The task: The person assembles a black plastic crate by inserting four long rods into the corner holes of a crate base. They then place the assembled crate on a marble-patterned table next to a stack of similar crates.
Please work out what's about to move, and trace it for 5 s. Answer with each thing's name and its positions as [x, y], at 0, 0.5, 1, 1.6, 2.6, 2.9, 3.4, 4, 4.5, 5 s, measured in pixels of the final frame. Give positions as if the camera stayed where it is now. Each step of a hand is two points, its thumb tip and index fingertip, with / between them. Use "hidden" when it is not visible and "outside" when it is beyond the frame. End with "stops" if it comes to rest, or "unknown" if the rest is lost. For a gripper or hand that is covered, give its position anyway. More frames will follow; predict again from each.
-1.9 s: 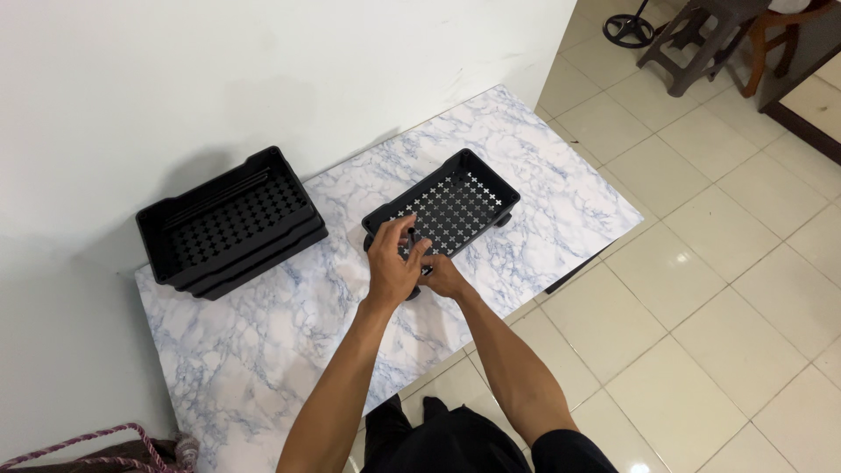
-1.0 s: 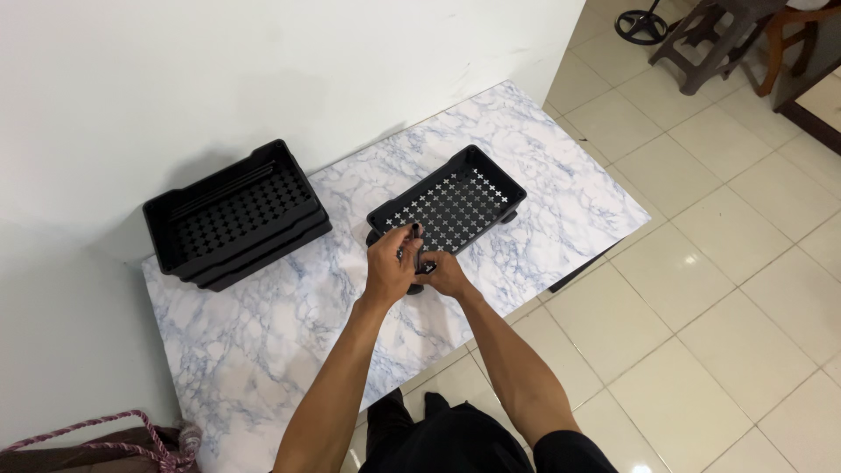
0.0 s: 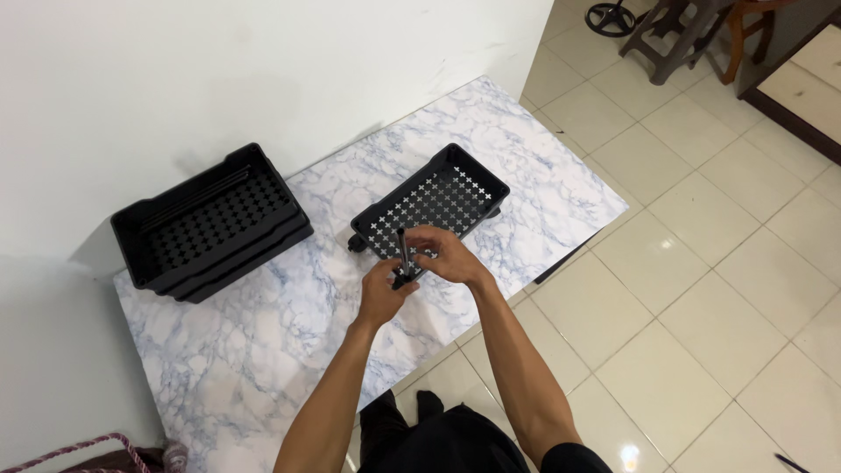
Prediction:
right hand: [417, 258]/[403, 236] [405, 255]/[404, 247] [405, 254]/[407, 247] [406, 254]/[408, 249] [404, 256]/[400, 248] stops

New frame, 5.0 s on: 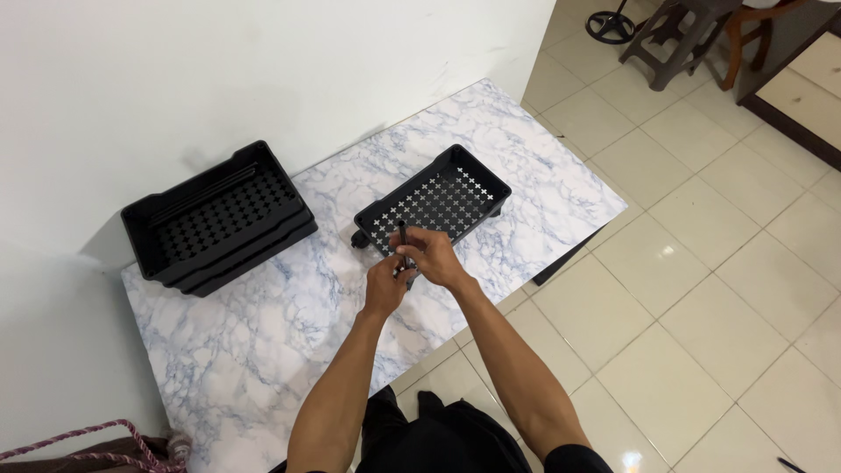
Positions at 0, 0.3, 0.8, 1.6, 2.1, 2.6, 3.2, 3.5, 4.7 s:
left hand: [412, 271]/[406, 263] [407, 271]/[407, 262] [406, 272]/[406, 263] [409, 233]/[402, 229] [411, 235]/[400, 217] [407, 234]/[407, 225] [408, 232]/[404, 226] [402, 232]/[399, 223] [400, 248]/[388, 238]
right hand: [399, 250]/[396, 238] [397, 252]/[402, 245] [405, 251]/[405, 243] [405, 272]/[404, 265] [407, 275]/[405, 265] [409, 275]/[408, 268] [413, 270]/[410, 265] [410, 269]/[410, 264] [398, 284]/[394, 282]

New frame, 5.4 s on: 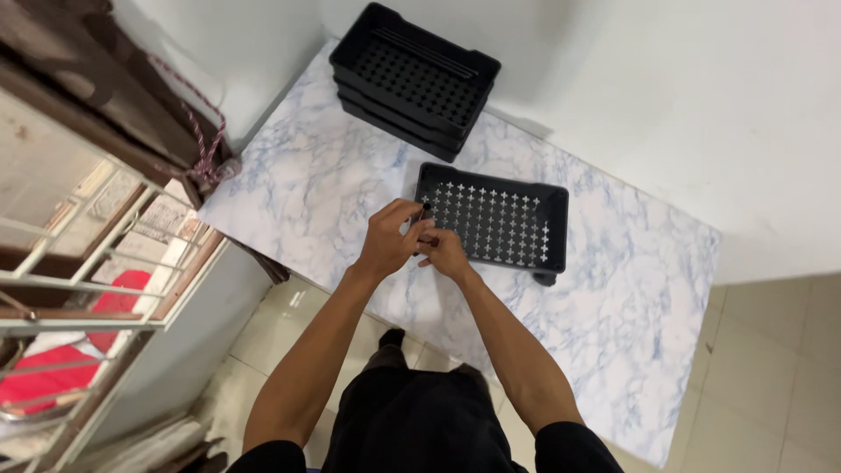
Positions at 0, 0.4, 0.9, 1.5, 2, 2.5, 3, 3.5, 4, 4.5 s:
black wheeled perforated crate base: [490, 221] [495, 236] [499, 247] [498, 243] [498, 244] [496, 240] [488, 235] [483, 233] [478, 229] [476, 227]
long black rod: [422, 218] [437, 260] [454, 294] [453, 290] [451, 292] [447, 292] [442, 280] [434, 274] [425, 272] [423, 284]
left hand: [428, 222]/[423, 211] [438, 259]/[436, 251] [462, 290]/[454, 281] [453, 287]/[453, 278] [450, 290]/[447, 277] [453, 292]/[442, 275] [448, 287]/[437, 272] [433, 280]/[431, 264] [422, 278]/[425, 265] [431, 279]/[418, 274]
right hand: [417, 245]/[412, 237] [425, 272]/[419, 265] [433, 292]/[428, 287] [433, 288]/[427, 282] [430, 291]/[427, 283] [428, 286]/[423, 277] [423, 286]/[418, 279] [417, 285]/[416, 279] [413, 281]/[411, 274] [414, 279]/[411, 273]

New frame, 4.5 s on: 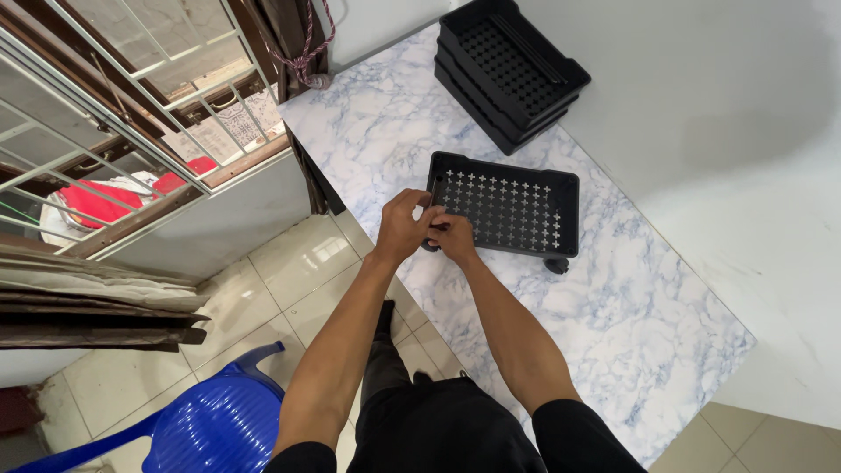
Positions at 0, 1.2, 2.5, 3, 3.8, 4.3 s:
black wheeled perforated crate base: [503, 205] [500, 208] [540, 216] [547, 235] [572, 246] [579, 252]
long black rod: [428, 210] [427, 221] [474, 168] [499, 167] [556, 148] [592, 146]
left hand: [438, 208]/[428, 200] [436, 225]/[429, 204] [468, 195]/[474, 178] [484, 194]/[469, 195] [533, 240]/[527, 202] [545, 240]/[548, 201]
right hand: [428, 230]/[428, 224] [440, 242]/[444, 229] [530, 251]/[532, 261] [540, 277]/[539, 289] [532, 281]/[530, 292] [521, 299]/[533, 306]

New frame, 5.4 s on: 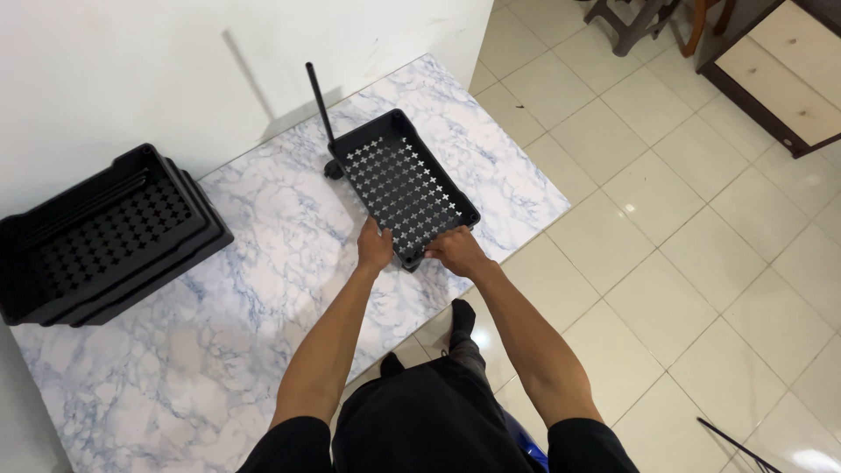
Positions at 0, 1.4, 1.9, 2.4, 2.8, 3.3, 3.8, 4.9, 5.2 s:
long black rod: hidden hidden hidden [117, 208] [117, 208] [117, 208] [131, 213] [225, 217] [280, 232]
left hand: [386, 229]/[377, 209] [407, 251]/[398, 237] [348, 263]/[335, 242] [134, 301]/[132, 293] [72, 298]/[73, 291] [66, 261]/[54, 242] [72, 263]/[64, 241] [146, 283]/[152, 267] [205, 291]/[213, 280]
right hand: [427, 257]/[428, 252] [434, 251]/[437, 253] [382, 236]/[386, 234] [215, 269]/[224, 269] [159, 275]/[162, 273] [137, 249]/[139, 247] [151, 250]/[166, 251] [197, 224]/[209, 211] [274, 219]/[304, 193]

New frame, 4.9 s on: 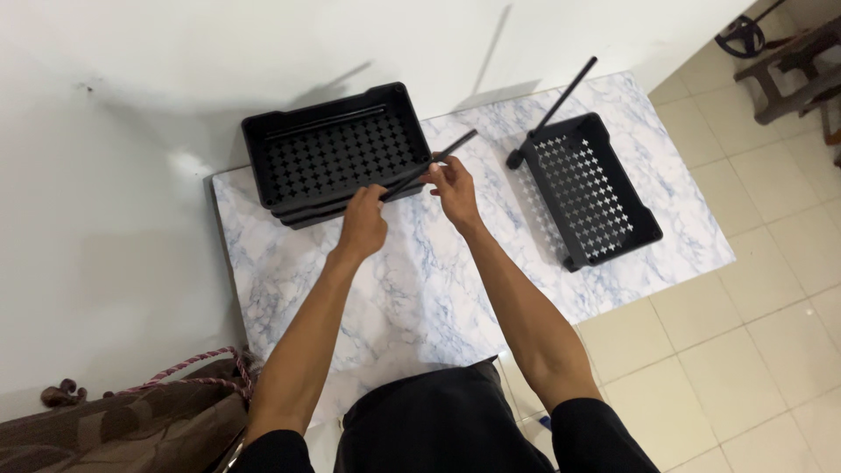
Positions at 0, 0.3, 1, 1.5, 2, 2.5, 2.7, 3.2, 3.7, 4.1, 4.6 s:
black wheeled perforated crate base: [589, 189] [589, 189] [589, 189] [579, 173] stops
long black rod: [428, 164] [470, 191] [502, 206] [581, 198] [595, 218] [595, 220] [595, 219] [592, 222] [599, 223] stops
left hand: [377, 205]/[384, 193] [422, 225]/[430, 218] [507, 185]/[507, 185] [624, 190]/[614, 185] [644, 223]/[636, 215] [645, 228]/[638, 220] [642, 228]/[635, 220] [630, 227]/[633, 221] [639, 238]/[635, 228] [630, 237]/[641, 228] [628, 241]/[638, 232]
right hand: [434, 165]/[435, 156] [496, 178]/[521, 162] [549, 241]/[546, 232] [577, 254]/[586, 234] [572, 261]/[573, 246] [571, 263]/[571, 248] [574, 264]/[576, 244] [583, 258]/[577, 242] [580, 253]/[581, 246] [577, 255]/[580, 248] [573, 256]/[576, 248]

